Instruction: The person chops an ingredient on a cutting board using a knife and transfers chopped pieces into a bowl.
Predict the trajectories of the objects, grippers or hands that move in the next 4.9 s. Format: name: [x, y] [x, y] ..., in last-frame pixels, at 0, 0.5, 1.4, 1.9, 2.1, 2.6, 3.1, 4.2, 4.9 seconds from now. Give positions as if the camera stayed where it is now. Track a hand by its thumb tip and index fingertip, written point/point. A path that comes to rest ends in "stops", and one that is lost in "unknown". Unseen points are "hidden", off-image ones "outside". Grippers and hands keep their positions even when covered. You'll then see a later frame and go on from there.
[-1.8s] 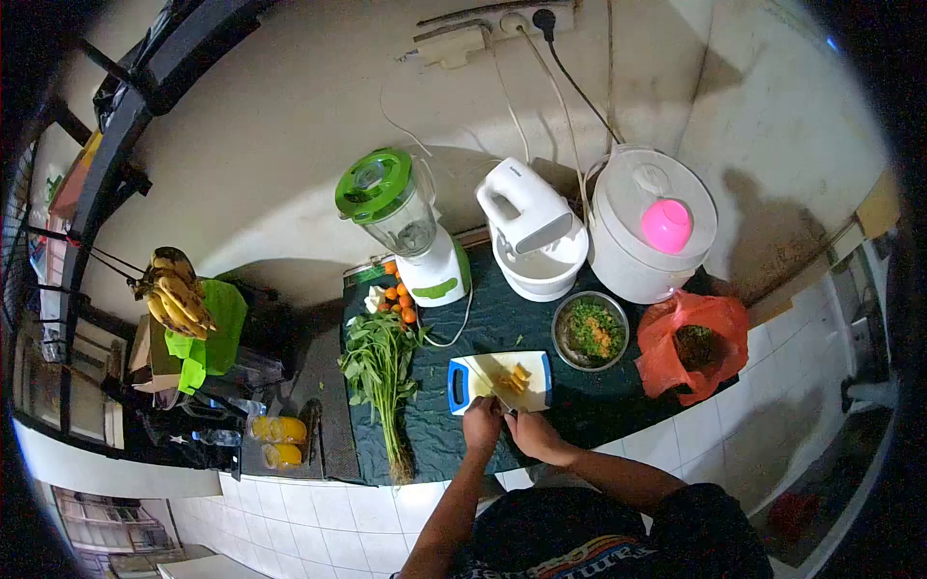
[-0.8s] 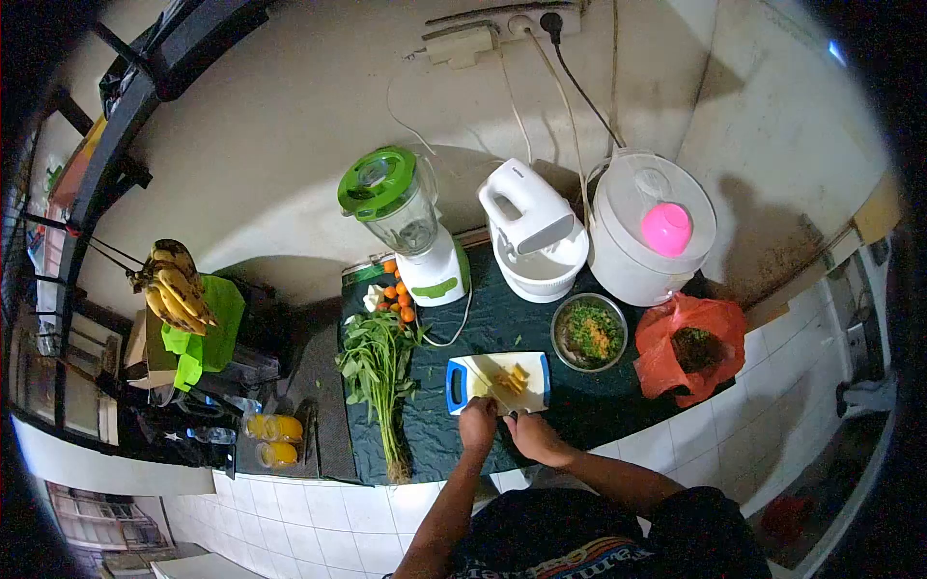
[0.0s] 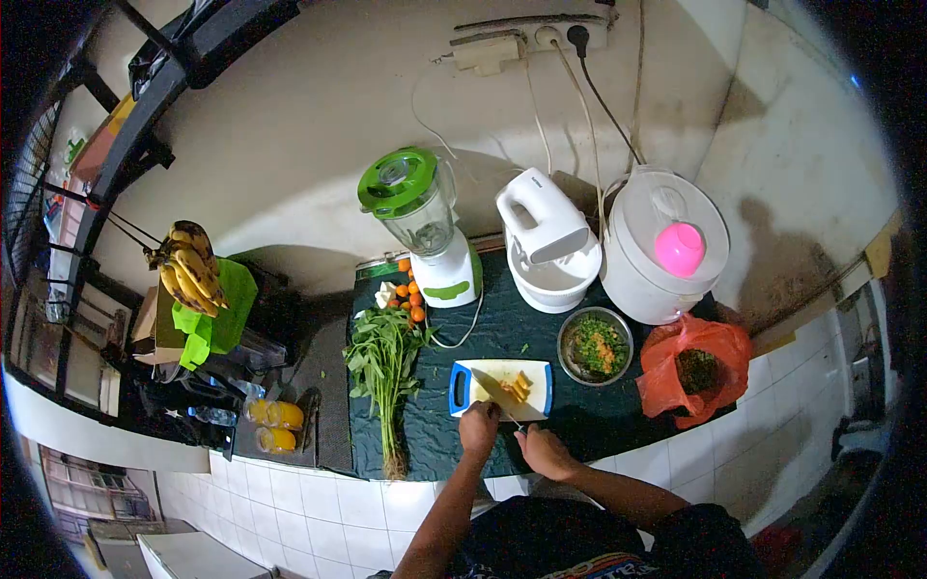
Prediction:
kitchen knife: [501, 401] [496, 399] [501, 397] [493, 403] [495, 403] [509, 395] [493, 402] [498, 393] [523, 412]
left hand: [495, 409]/[494, 406] [496, 409]/[493, 409] [495, 409]/[492, 408] [493, 410]/[489, 411] [493, 410]/[488, 410] [495, 409]/[492, 408] [493, 409]/[491, 409] [487, 419]/[489, 399] [476, 414]/[494, 394]
right hand: [517, 435]/[531, 438] [508, 425]/[520, 428] [516, 428]/[530, 432] [507, 431]/[523, 436] [508, 434]/[525, 438] [520, 430]/[535, 434] [504, 427]/[519, 433] [517, 420]/[534, 414] [541, 435]/[557, 426]

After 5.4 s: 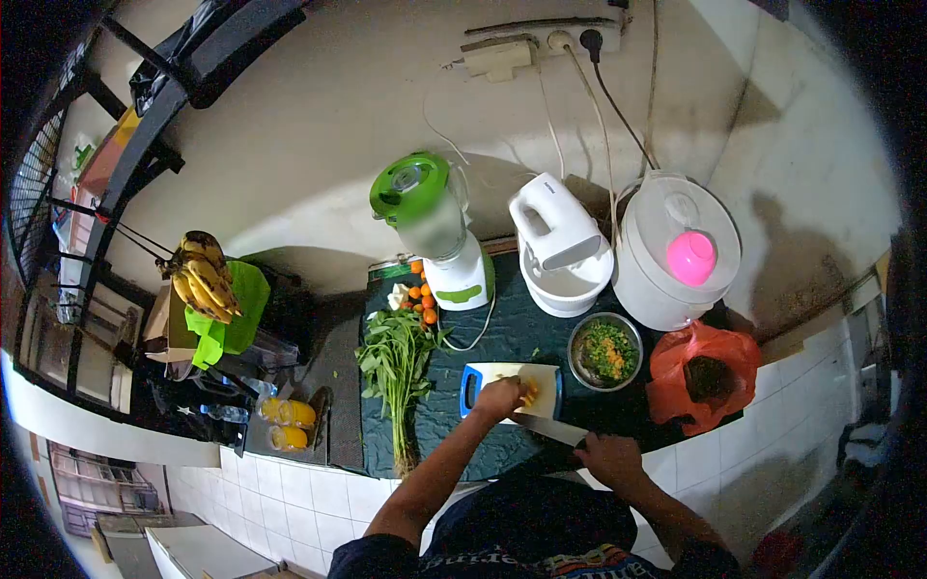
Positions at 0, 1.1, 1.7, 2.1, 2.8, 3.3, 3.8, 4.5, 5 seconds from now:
kitchen knife: [555, 430] [559, 415] [585, 397] [597, 382] [608, 366] [619, 363] [614, 369] [528, 429] [544, 411]
bunch of orange vegetable strips: [523, 389] [536, 398] [579, 372] [587, 366] [588, 366] [592, 358] [568, 363] [483, 399] [491, 402]
left hand: [524, 402]/[523, 392] [533, 404]/[531, 399] [572, 377]/[568, 371] [579, 370]/[575, 367] [591, 365]/[586, 360] [591, 364]/[586, 359] [562, 367]/[557, 364] [480, 402]/[476, 403] [488, 410]/[484, 407]
right hand: [578, 455]/[595, 445] [581, 455]/[595, 460] [593, 422]/[600, 432] [603, 410]/[612, 419] [613, 400]/[625, 411] [624, 396]/[635, 407] [622, 405]/[635, 414] [559, 444]/[571, 444] [567, 438]/[582, 440]

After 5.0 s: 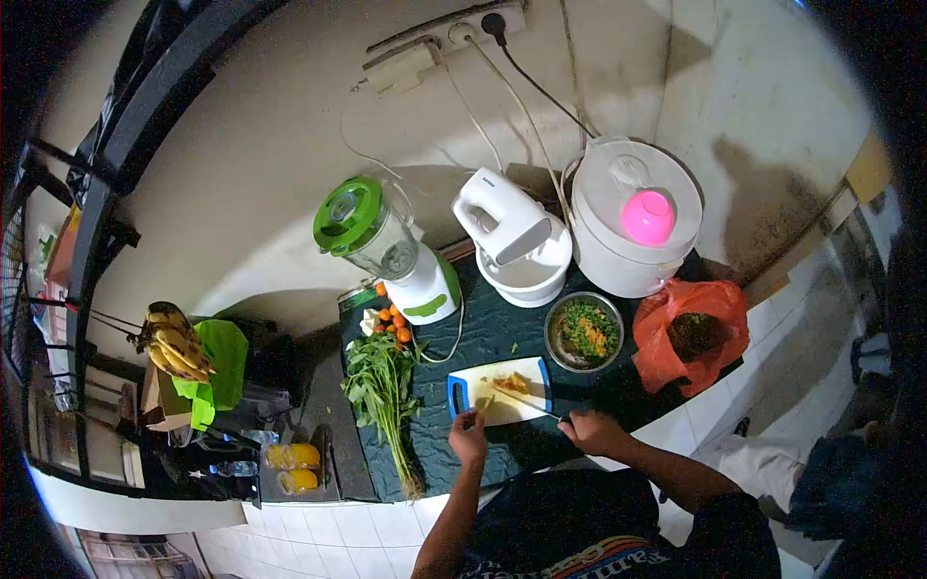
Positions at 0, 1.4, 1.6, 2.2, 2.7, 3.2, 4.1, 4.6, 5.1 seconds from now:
kitchen knife: [532, 405] [502, 404] [495, 394] [495, 397] [486, 397] stops
left hand: [478, 415]/[473, 413] [496, 412]/[499, 406] stops
right hand: [561, 427]/[578, 426] [526, 427]/[540, 422] [515, 418]/[527, 413] [513, 423]/[526, 417] [508, 421]/[522, 415] [510, 418]/[523, 416] [509, 416]/[522, 415] [504, 419]/[517, 414] [504, 423]/[518, 419]

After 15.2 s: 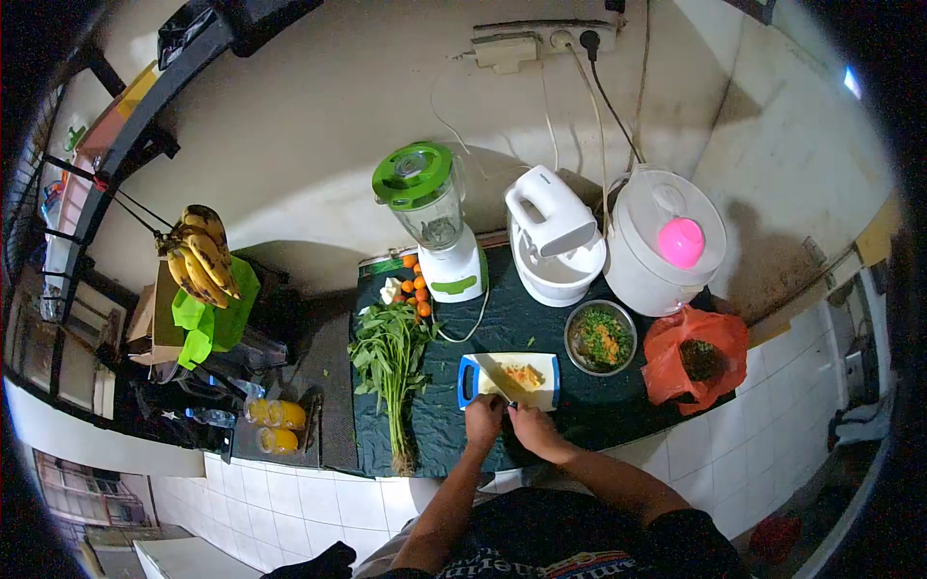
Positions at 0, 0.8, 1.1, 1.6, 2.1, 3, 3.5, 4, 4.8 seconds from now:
kitchen knife: [497, 385] [494, 385] [499, 392] [500, 384] [499, 394] [499, 398] [498, 387] [517, 385] [545, 378]
bunch of orange vegetable strips: hidden hidden hidden hidden hidden hidden hidden [492, 387] [519, 379]
left hand: [502, 403]/[501, 400] [500, 403]/[500, 400] [499, 402]/[499, 401] [500, 403]/[498, 402] [499, 402]/[497, 404] [500, 405]/[497, 404] [502, 403]/[497, 401] [502, 393]/[500, 390] [532, 388]/[526, 382]
right hand: [509, 410]/[520, 411] [507, 406]/[518, 404] [512, 411]/[524, 411] [509, 411]/[521, 410] [512, 418]/[521, 415] [515, 421]/[527, 422] [514, 410]/[526, 412] [534, 409]/[543, 413] [566, 414]/[576, 419]

